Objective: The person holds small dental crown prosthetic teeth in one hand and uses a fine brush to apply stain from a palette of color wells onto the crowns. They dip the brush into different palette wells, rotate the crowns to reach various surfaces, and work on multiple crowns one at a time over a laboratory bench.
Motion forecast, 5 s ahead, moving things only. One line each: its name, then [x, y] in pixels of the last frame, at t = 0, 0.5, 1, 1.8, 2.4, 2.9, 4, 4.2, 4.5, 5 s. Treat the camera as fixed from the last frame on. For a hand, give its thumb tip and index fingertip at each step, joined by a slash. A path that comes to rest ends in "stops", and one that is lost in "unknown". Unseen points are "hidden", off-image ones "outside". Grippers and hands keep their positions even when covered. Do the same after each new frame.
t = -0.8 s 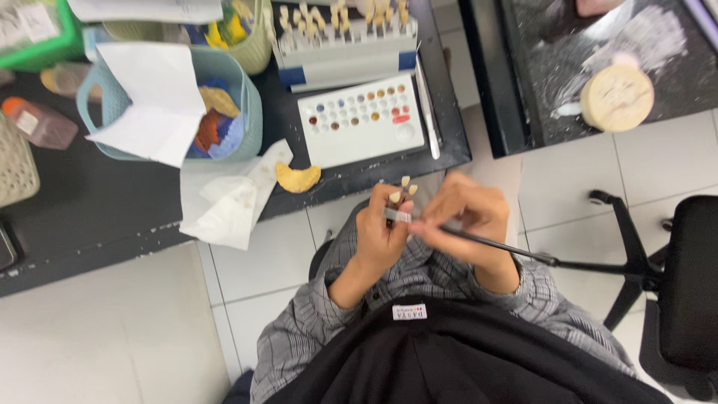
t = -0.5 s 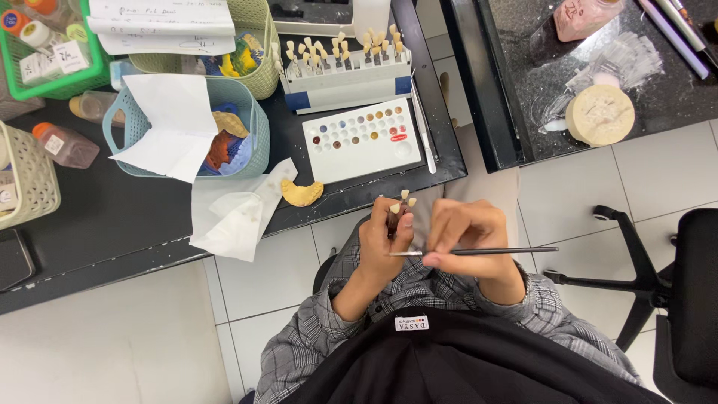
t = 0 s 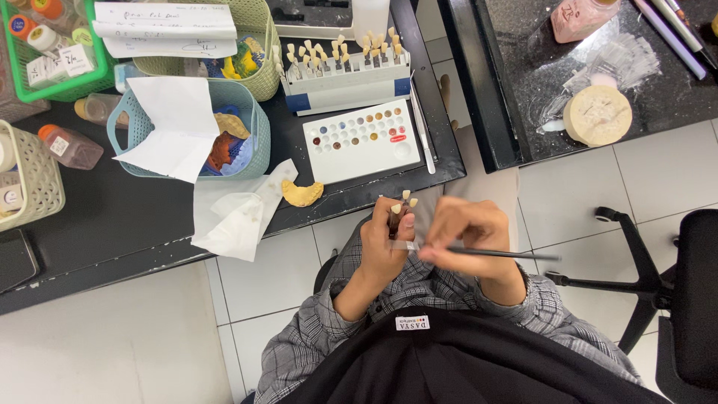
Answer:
fine black-handled brush: [476, 251] [479, 256] [472, 248] [480, 246] [475, 250] [473, 243] [476, 254] [467, 251] [466, 267] [465, 267]
right hand: [419, 245]/[438, 242] [422, 249]/[442, 247] [420, 242]/[438, 237] [425, 251]/[447, 244] [419, 243]/[439, 238] [419, 238]/[438, 235] [433, 238]/[454, 231] [440, 229]/[464, 226] [435, 237]/[455, 238] [430, 237]/[449, 241]

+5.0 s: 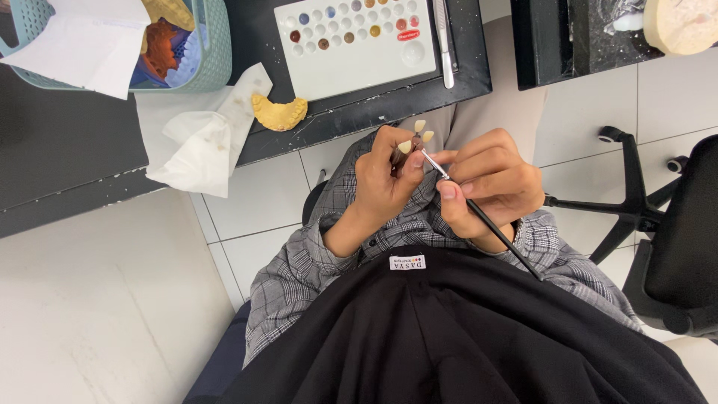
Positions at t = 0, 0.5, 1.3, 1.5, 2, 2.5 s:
fine black-handled brush: [481, 214] [475, 214] [477, 211] [485, 218] [497, 218] [493, 230]
bunch of dental crowns on holder sticks: [412, 145] [412, 138] [411, 142] [411, 144] [413, 157] [416, 159]
left hand: [423, 151]/[413, 143] [419, 150]/[414, 144] [422, 153]/[417, 143] [422, 152]/[413, 148] [424, 161]/[407, 150] [429, 164]/[410, 152]
right hand: [442, 176]/[465, 182] [433, 169]/[458, 175] [435, 170]/[461, 175] [449, 181]/[469, 184] [464, 186]/[484, 183] [455, 197]/[477, 195]

